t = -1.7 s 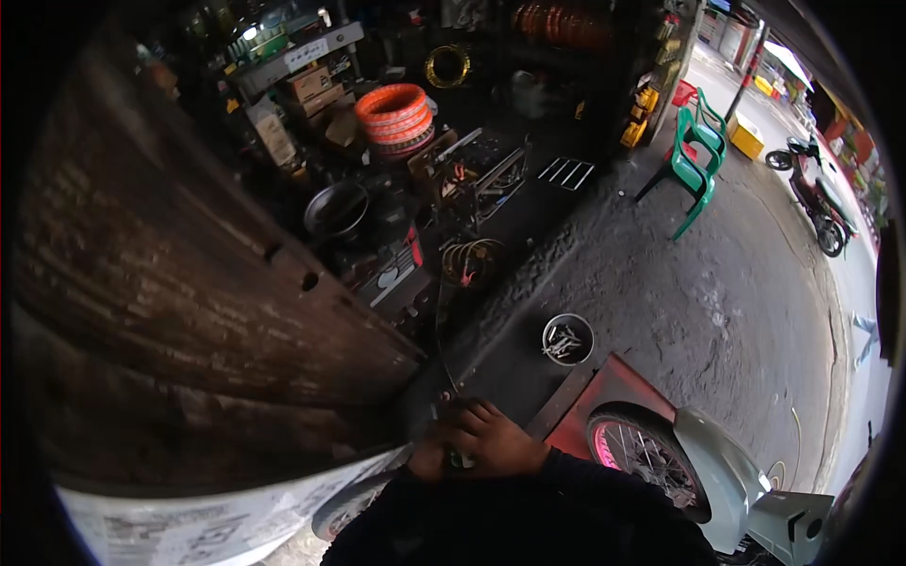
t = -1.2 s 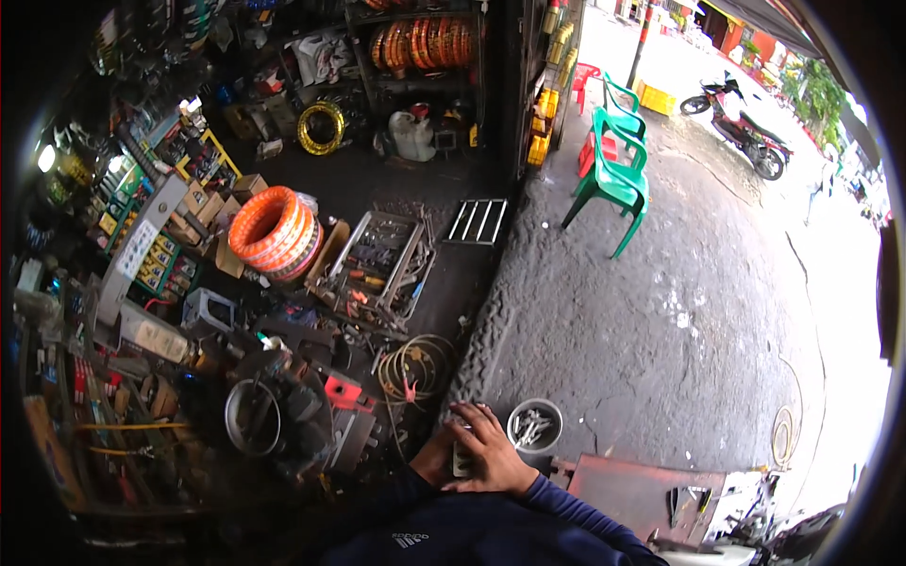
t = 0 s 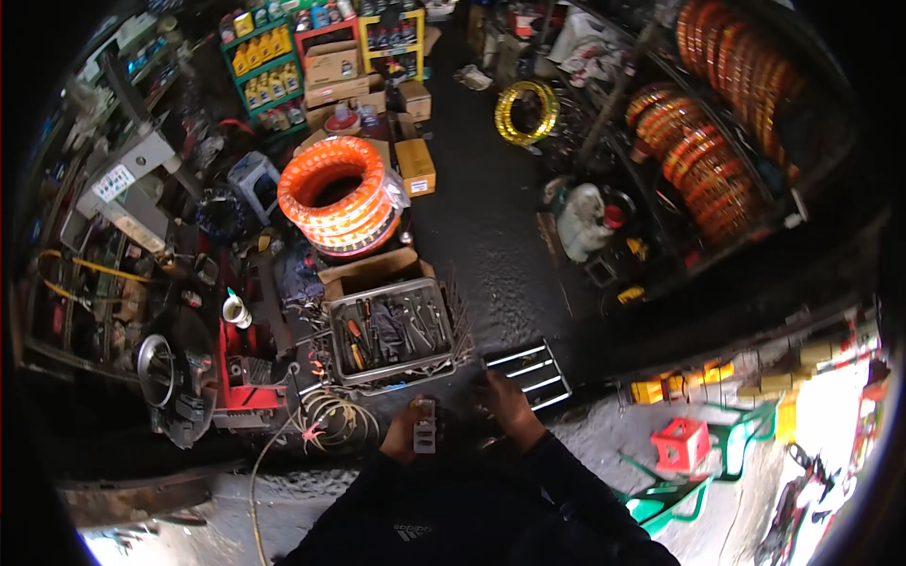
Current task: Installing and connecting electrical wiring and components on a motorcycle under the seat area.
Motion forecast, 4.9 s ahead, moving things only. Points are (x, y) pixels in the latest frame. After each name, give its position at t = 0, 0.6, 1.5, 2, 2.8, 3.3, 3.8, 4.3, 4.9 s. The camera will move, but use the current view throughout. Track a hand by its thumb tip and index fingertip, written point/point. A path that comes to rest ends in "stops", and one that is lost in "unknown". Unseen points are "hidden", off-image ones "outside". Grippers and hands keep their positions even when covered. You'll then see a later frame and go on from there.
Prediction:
clear plastic bag: (395, 191) (395, 191) (405, 221) (364, 229) (346, 328) (352, 342) (354, 466) (372, 564) (316, 455)
grey ribbed metal engine part with bolts: (423, 426) (444, 365) (449, 289) (405, 270) (382, 380) (363, 400) (496, 529) (460, 515) (396, 448)
left hand: (422, 408)/(432, 404) (431, 356)/(437, 348) (438, 284)/(436, 287) (415, 261)/(400, 255) (387, 374)/(378, 357) (346, 401)/(338, 391) (476, 547)/(455, 554) (450, 528)/(433, 530) (375, 448)/(365, 436)
right hand: (475, 393)/(474, 377) (432, 258)/(433, 265) (427, 224)/(433, 230) (384, 231)/(374, 228) (337, 288)/(330, 282) (327, 324)/(324, 319) (375, 460)/(365, 461) (314, 513)/(310, 514) (401, 418)/(398, 427)

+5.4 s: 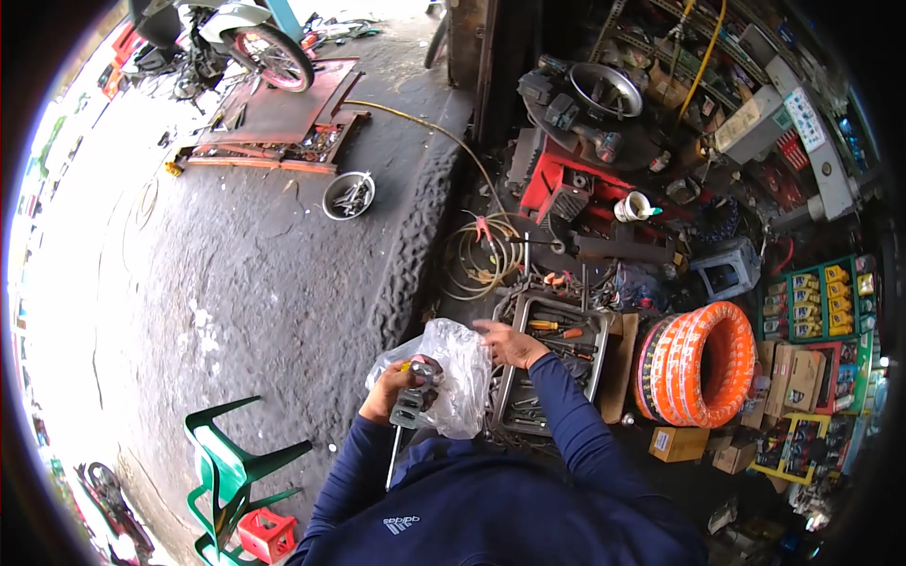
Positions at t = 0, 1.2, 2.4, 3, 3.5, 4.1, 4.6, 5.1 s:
clear plastic bag: (450, 375) (545, 239) (542, 376) (615, 383) (596, 427) outside outside hidden
grey ribbed metal engine part with bolts: (412, 398) (420, 338) (514, 311) (594, 356) (601, 433) outside hidden hidden
left hand: (417, 380)/(432, 367) (428, 314)/(443, 296) (524, 295)/(554, 292) (598, 349)/(613, 344) (589, 398)/(593, 387) outside outside outside/(560, 565)
right hand: (481, 327)/(474, 321) (656, 244)/(655, 242) (589, 390)/(587, 379) (633, 452)/(652, 423) (610, 492)/(618, 485) outside outside outside

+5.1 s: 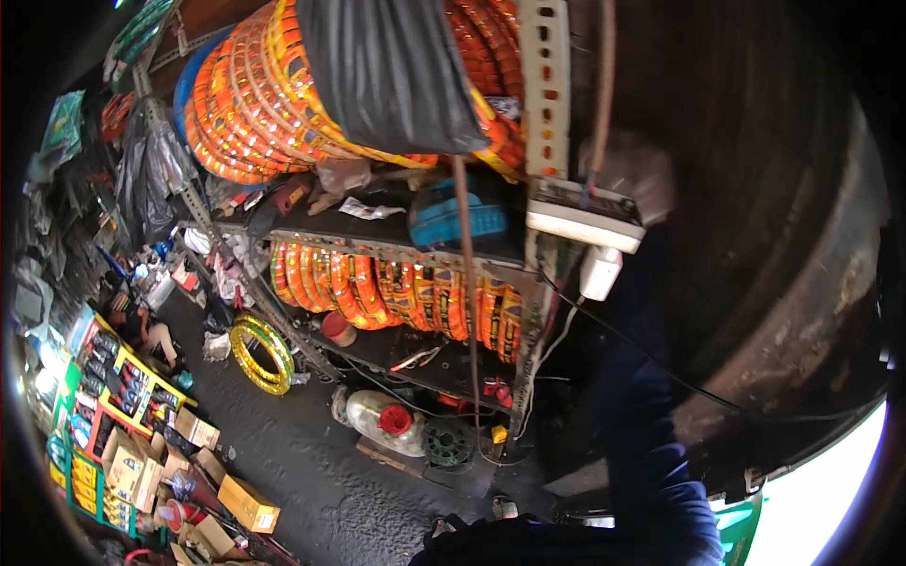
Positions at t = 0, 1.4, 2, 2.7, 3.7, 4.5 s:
left hand: (359, 510)/(358, 508) outside unknown
right hand: (592, 231)/(592, 225) (338, 557)/(336, 550) outside unknown

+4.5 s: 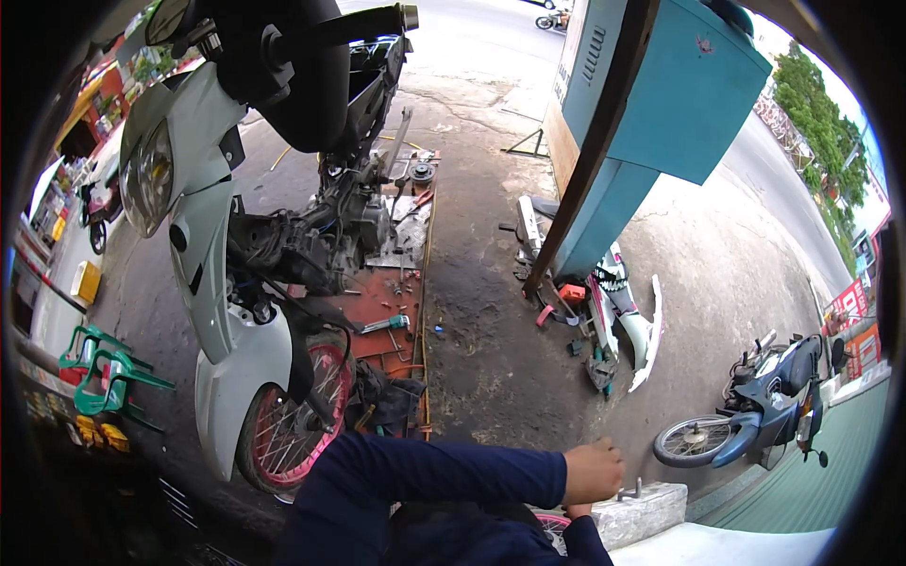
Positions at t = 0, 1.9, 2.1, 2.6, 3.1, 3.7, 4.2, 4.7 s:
left hand: (602, 489)/(605, 481) (383, 136)/(376, 137) (380, 125)/(374, 126) (338, 120)/(319, 124) (324, 120)/(317, 125) (325, 123)/(318, 126) (330, 123)/(321, 123) (331, 121)/(310, 111)
right hand: (590, 491)/(590, 489) (347, 101)/(335, 103) (337, 123)/(324, 128) (328, 132)/(320, 140) (324, 125)/(315, 131) (327, 125)/(319, 129) (326, 119)/(320, 125) (334, 109)/(326, 118)

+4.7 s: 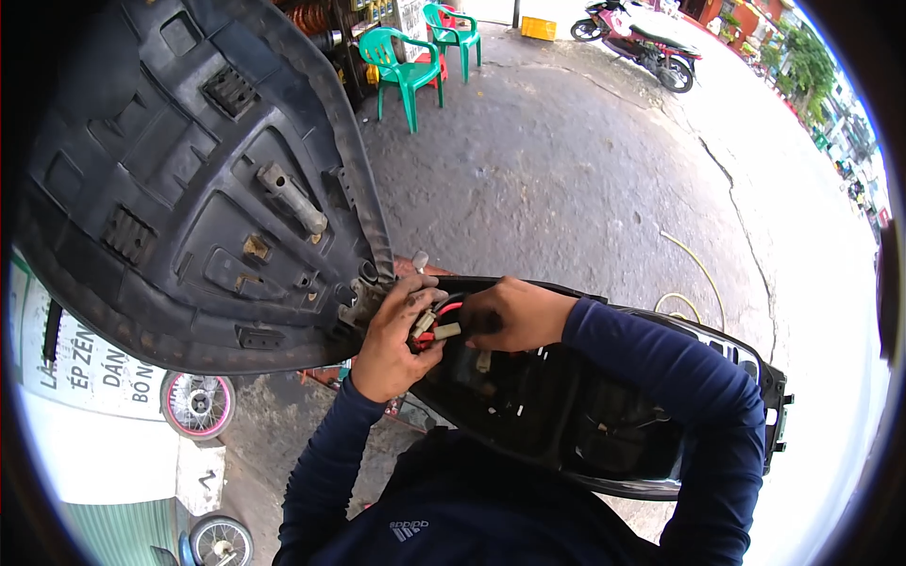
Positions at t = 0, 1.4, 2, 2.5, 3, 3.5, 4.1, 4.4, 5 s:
red wiring harness with white connectors: (439, 320) (458, 320) (468, 326) (457, 311) (439, 303) (437, 307) (443, 357) (461, 345) (502, 301)
left hand: (437, 339)/(440, 294) (460, 320)/(456, 294) (459, 327)/(455, 308) (441, 315)/(425, 300) (404, 287)/(385, 267) (406, 258)/(398, 237) (413, 309)/(404, 288) (401, 298)/(396, 277) (464, 326)/(462, 283)
right hand: (474, 344)/(472, 327) (474, 317)/(460, 298) (483, 317)/(473, 303) (501, 296)/(492, 281) (485, 317)/(458, 287) (487, 318)/(469, 301) (503, 341)/(499, 330) (514, 301)/(517, 294) (527, 258)/(553, 252)

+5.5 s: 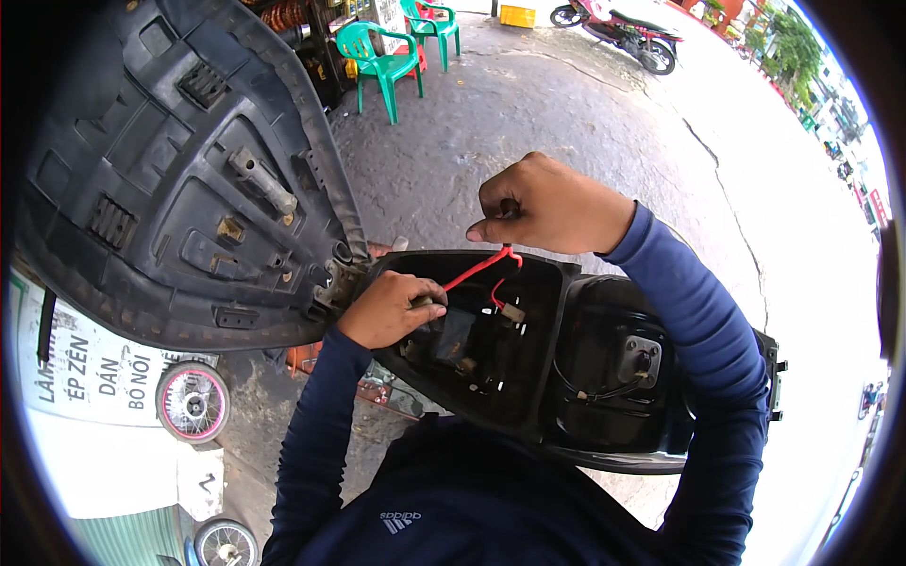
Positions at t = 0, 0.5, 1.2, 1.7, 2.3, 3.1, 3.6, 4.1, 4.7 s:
red wiring harness with white connectors: (476, 269) (463, 274) (448, 268) (438, 280) (446, 299) (447, 314) (445, 313) (445, 317) (458, 297)
left hand: (439, 312)/(441, 297) (453, 279)/(454, 259) (457, 231)/(455, 231) (445, 239)/(447, 240) (460, 288)/(471, 271) (464, 302)/(462, 284) (461, 299)/(464, 282) (423, 308)/(427, 291) (436, 336)/(417, 318)
right hand: (480, 232)/(512, 223) (474, 223)/(500, 218) (507, 316)/(517, 294) (519, 298)/(515, 290) (506, 302)/(501, 294) (487, 290)/(477, 280) (494, 298)/(480, 285) (484, 303)/(470, 284) (477, 270)/(467, 250)

